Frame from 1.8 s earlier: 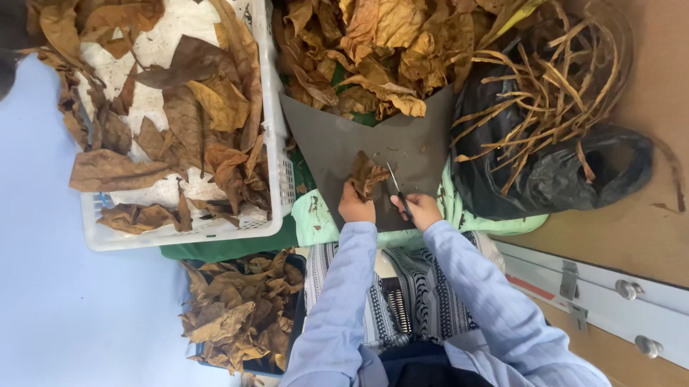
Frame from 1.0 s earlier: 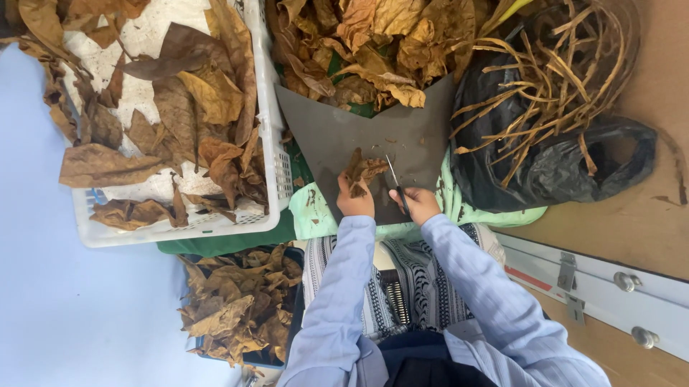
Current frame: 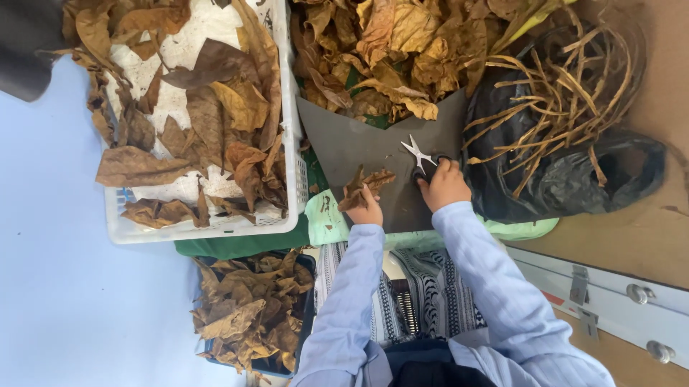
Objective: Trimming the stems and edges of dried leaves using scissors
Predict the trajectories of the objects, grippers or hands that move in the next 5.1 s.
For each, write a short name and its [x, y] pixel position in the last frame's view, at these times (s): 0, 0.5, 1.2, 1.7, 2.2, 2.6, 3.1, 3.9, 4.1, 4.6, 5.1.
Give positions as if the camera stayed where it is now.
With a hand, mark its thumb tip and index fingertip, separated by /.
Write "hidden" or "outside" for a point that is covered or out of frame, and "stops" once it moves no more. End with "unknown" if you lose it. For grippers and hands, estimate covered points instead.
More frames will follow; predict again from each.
black-handled scissors: [422, 160] [422, 159] [423, 157] [423, 157] [428, 166] [423, 178] [437, 170] [421, 207] [421, 208] [418, 206] [417, 204]
dried brown leaf: [366, 187] [366, 185] [375, 179] [374, 178] [359, 169] [395, 168] [407, 180] [389, 162] [391, 168] [390, 158] [388, 163]
left hand: [363, 182]/[353, 183] [366, 185]/[360, 181] [369, 182]/[361, 177] [370, 180]/[361, 178] [376, 177]/[360, 171] [398, 187]/[386, 178] [394, 194]/[394, 181] [393, 179]/[385, 177] [390, 181]/[387, 178] [394, 179]/[388, 180] [391, 182]/[385, 189]
right hand: [420, 184]/[443, 162] [377, 119]/[377, 117] [567, 76]/[568, 70] [466, 165]/[473, 165] [429, 187]/[449, 174] [396, 202]/[413, 187] [407, 178]/[422, 172] [416, 227]/[434, 229] [418, 229]/[436, 232] [412, 224]/[432, 230] [408, 223]/[434, 229]

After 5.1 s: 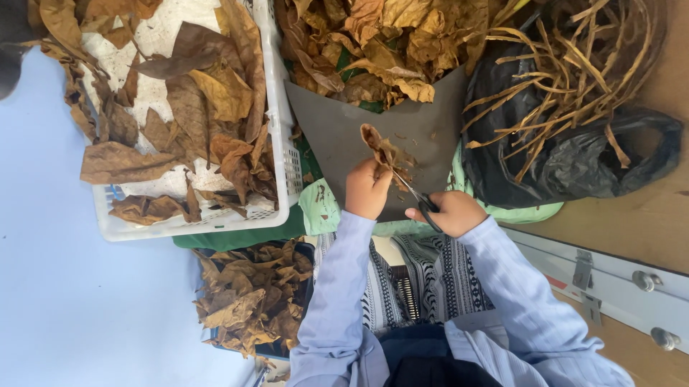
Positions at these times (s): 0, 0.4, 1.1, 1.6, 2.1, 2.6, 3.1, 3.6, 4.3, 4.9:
dried brown leaf: [384, 152] [381, 149] [374, 152] [383, 150] [384, 163] [390, 172] [392, 170] [385, 166] stops
left hand: [388, 171]/[382, 179] [388, 170]/[383, 183] [392, 169]/[390, 182] [383, 160]/[370, 145] [385, 162]/[376, 163] [386, 169]/[379, 155] [388, 165]/[378, 171] [381, 163]/[375, 179] stops

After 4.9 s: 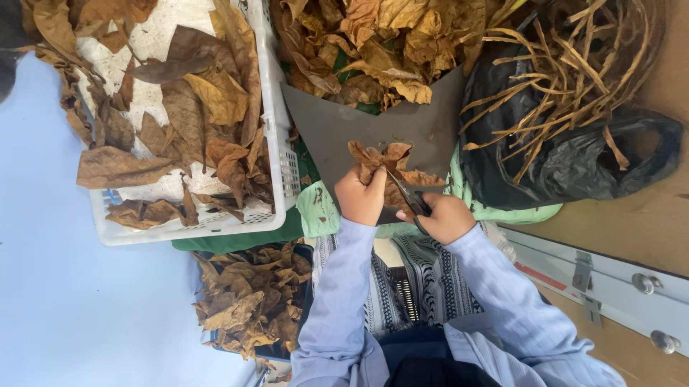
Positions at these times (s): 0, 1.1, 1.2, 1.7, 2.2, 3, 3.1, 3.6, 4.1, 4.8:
black-handled scissors: [407, 193] [393, 177] [394, 175] [396, 174] stops
dried brown leaf: [385, 168] [375, 156] [376, 152] [380, 146] [379, 144] [376, 142] [377, 140] [381, 143] [380, 143] [386, 152]
left hand: [380, 170]/[376, 179] [377, 156]/[373, 159] [377, 154]/[372, 156] [382, 155]/[376, 156] [372, 145]/[367, 140] [378, 143]/[369, 144] [375, 142]/[368, 144] [380, 144]/[372, 143] [373, 141]/[368, 141] [383, 149]/[378, 145]
right hand: [399, 218]/[427, 218] [389, 192]/[403, 197] [388, 189]/[401, 198] [388, 184]/[407, 197] [388, 181]/[406, 193] [388, 180]/[406, 192] stops

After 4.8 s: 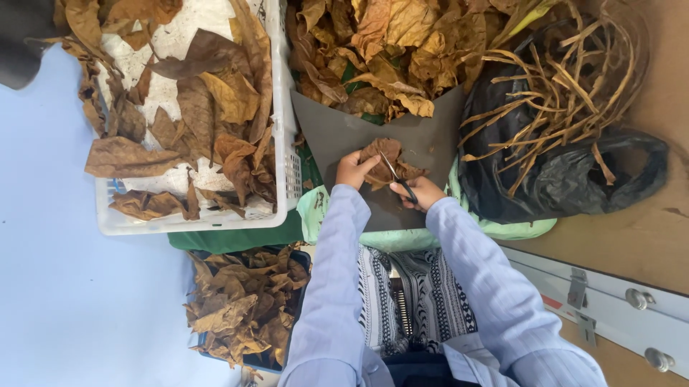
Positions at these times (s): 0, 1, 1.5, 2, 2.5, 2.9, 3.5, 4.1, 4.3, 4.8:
right hand: [389, 183]/[404, 199] [385, 186]/[401, 201] [387, 187]/[402, 201] [387, 187]/[403, 201] [384, 189]/[400, 202] [376, 195]/[395, 205] [383, 193]/[399, 203] stops

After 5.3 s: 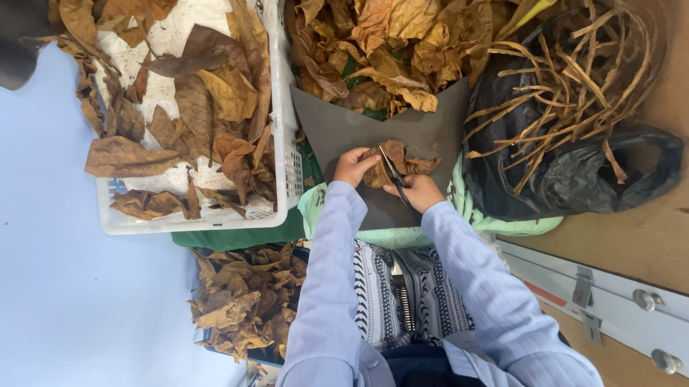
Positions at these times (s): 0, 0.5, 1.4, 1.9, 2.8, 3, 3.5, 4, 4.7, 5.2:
black-handled scissors: [394, 175] [397, 177] [424, 180] [421, 175] [418, 212] [418, 212] [422, 213] [423, 213] [421, 210] [419, 210]
dried brown leaf: [389, 162] [390, 163] [395, 169] [376, 169] [366, 173] [367, 174] [369, 176] [369, 180] stops
left hand: [380, 158]/[377, 151] [382, 160]/[380, 154] [384, 148]/[383, 143] [385, 166]/[370, 165] [384, 171]/[367, 167] [384, 171]/[370, 167] [386, 172]/[372, 168] [390, 175]/[378, 172] [397, 183]/[385, 176] [387, 182]/[378, 180]
right hand: [385, 189]/[400, 200] [384, 186]/[402, 201] [398, 185]/[407, 190] [397, 187]/[406, 180] [413, 224]/[424, 239] [413, 224]/[427, 239] [414, 229]/[435, 239] [416, 227]/[436, 239] [414, 224]/[433, 238] [410, 229]/[428, 237]

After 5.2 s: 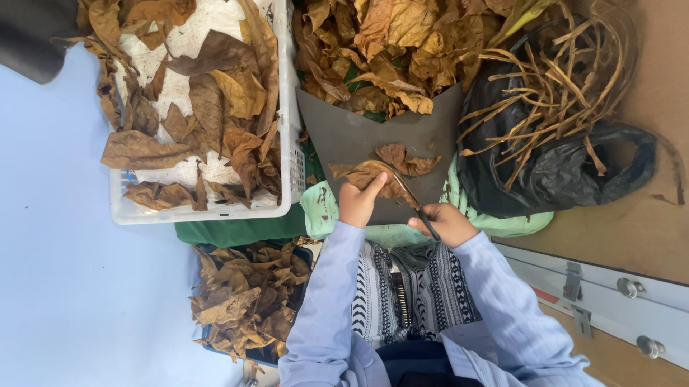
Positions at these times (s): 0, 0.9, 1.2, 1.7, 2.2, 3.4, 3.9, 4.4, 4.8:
black-handled scissors: [416, 204] [412, 205] [413, 205] [415, 206] [414, 208] [397, 186] stops
dried brown leaf: [372, 177] [376, 185] [381, 189] [384, 188] [386, 188] [385, 171] stops
left hand: [385, 177]/[377, 176] [378, 176]/[375, 180] [389, 177]/[386, 183] [379, 176]/[377, 194] [388, 181]/[380, 200] [384, 169]/[377, 169] [382, 157]/[375, 156] [384, 165]/[381, 163] [385, 167]/[373, 156]
right hand: [407, 222]/[424, 231] [408, 227]/[426, 232] [410, 224]/[428, 237] [411, 226]/[432, 235] [407, 222]/[425, 235] [390, 196]/[410, 211] stops

